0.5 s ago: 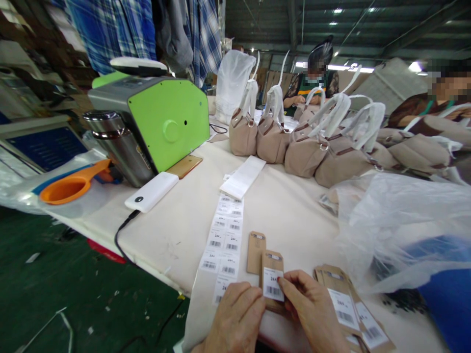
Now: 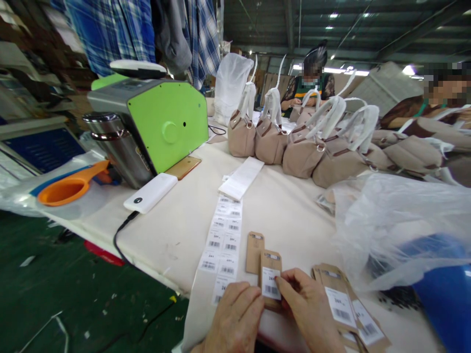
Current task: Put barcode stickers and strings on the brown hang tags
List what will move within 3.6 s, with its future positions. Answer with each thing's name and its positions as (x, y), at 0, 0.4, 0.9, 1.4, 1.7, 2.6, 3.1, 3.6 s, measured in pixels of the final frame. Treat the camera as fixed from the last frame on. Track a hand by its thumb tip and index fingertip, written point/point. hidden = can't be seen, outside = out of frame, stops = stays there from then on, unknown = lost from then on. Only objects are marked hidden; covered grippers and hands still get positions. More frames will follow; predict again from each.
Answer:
white barcode sticker: (272, 283) (271, 283) (271, 283) (271, 283) (271, 283) (275, 287) (323, 302) (362, 321)
brown hang tag: (271, 279) (271, 279) (271, 279) (271, 279) (271, 279) (275, 283) (324, 296) (356, 312)
left hand: (256, 309)/(264, 300) (271, 311)/(270, 308) (271, 309)/(271, 314) (266, 304)/(269, 316) (262, 304)/(269, 313) (262, 305)/(270, 307) (265, 309)/(274, 296) (240, 319)/(247, 308)
right hand: (277, 276)/(277, 288) (279, 277)/(280, 287) (277, 275)/(288, 277) (277, 262)/(283, 272) (276, 270)/(275, 249) (285, 261)/(279, 257) (333, 269)/(322, 269) (289, 307)/(282, 294)

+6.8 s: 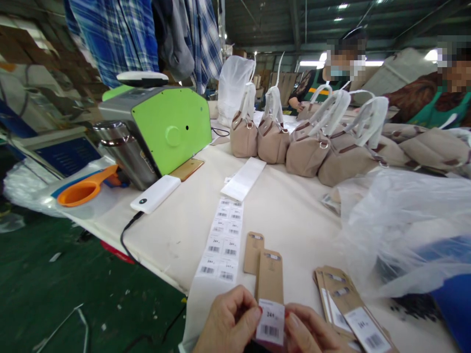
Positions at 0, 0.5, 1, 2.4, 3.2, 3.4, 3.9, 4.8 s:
white barcode sticker: (271, 323) (272, 302) (272, 287) (274, 286) (273, 287) (273, 286) (272, 285) (269, 280)
left hand: (262, 307)/(254, 319) (253, 296)/(262, 290) (256, 295)/(264, 298) (255, 294)/(263, 298) (255, 294)/(264, 297) (255, 295)/(263, 297) (261, 299)/(267, 287) (258, 296)/(267, 289)

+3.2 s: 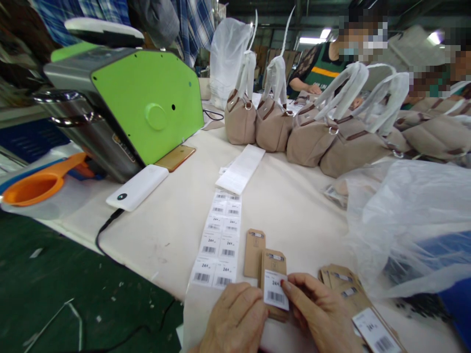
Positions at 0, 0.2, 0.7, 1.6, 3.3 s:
white barcode sticker: (276, 290) (276, 289) (276, 289) (274, 288) outside
brown hang tag: (275, 283) (275, 283) (275, 283) (274, 281) outside
left hand: (259, 306)/(268, 307) (259, 307)/(268, 308) (266, 313)/(271, 295) (263, 310)/(271, 297) (187, 309)/(175, 295)
right hand: (281, 278)/(281, 291) (281, 278)/(280, 291) (280, 278)/(281, 289) (281, 302)/(276, 277) unknown

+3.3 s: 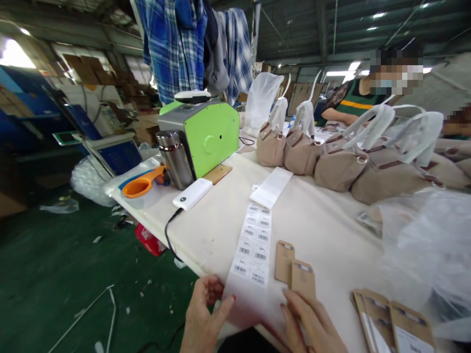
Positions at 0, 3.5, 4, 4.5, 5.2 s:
white barcode sticker: hidden (303, 340) (312, 296) (309, 295) (307, 296)
left hand: (229, 294)/(218, 283) (279, 321)/(278, 336) (296, 309)/(306, 309) (295, 308)/(302, 309) (293, 307)/(301, 310)

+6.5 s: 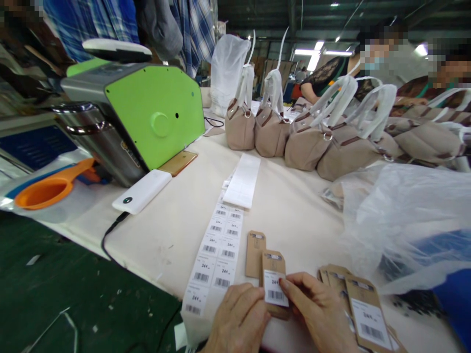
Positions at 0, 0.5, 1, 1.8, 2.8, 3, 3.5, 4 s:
white barcode sticker: (276, 288) (276, 288) (275, 288) (274, 286) (275, 289) (275, 289) (297, 299) (371, 329)
brown hang tag: (274, 282) (274, 282) (274, 282) (273, 282) (275, 286) (275, 287) (300, 296) (369, 325)
left hand: (261, 307)/(268, 307) (257, 302)/(265, 306) (260, 310)/(269, 308) (261, 310)/(270, 308) (257, 313)/(270, 307) (257, 313)/(270, 309) (257, 313)/(269, 297) (212, 314)/(215, 298)
right hand: (279, 279)/(278, 292) (280, 278)/(279, 291) (279, 278)/(278, 291) (279, 277)/(289, 282) (286, 272)/(281, 254) (279, 260)/(271, 247) (312, 269)/(304, 259) (296, 312)/(293, 286)

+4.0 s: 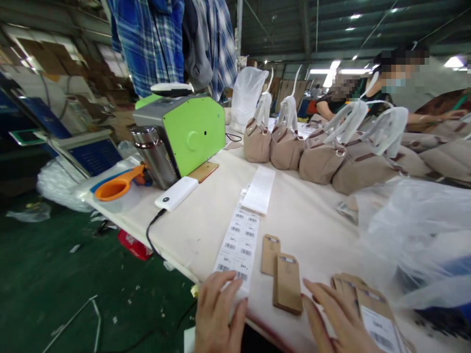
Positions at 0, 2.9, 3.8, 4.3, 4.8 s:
white barcode sticker: hidden (241, 323) (278, 296) (294, 284) (293, 283)
left hand: (235, 296)/(238, 282) (236, 313)/(228, 322) (262, 303)/(267, 285) (280, 296)/(287, 297) (275, 294)/(284, 295)

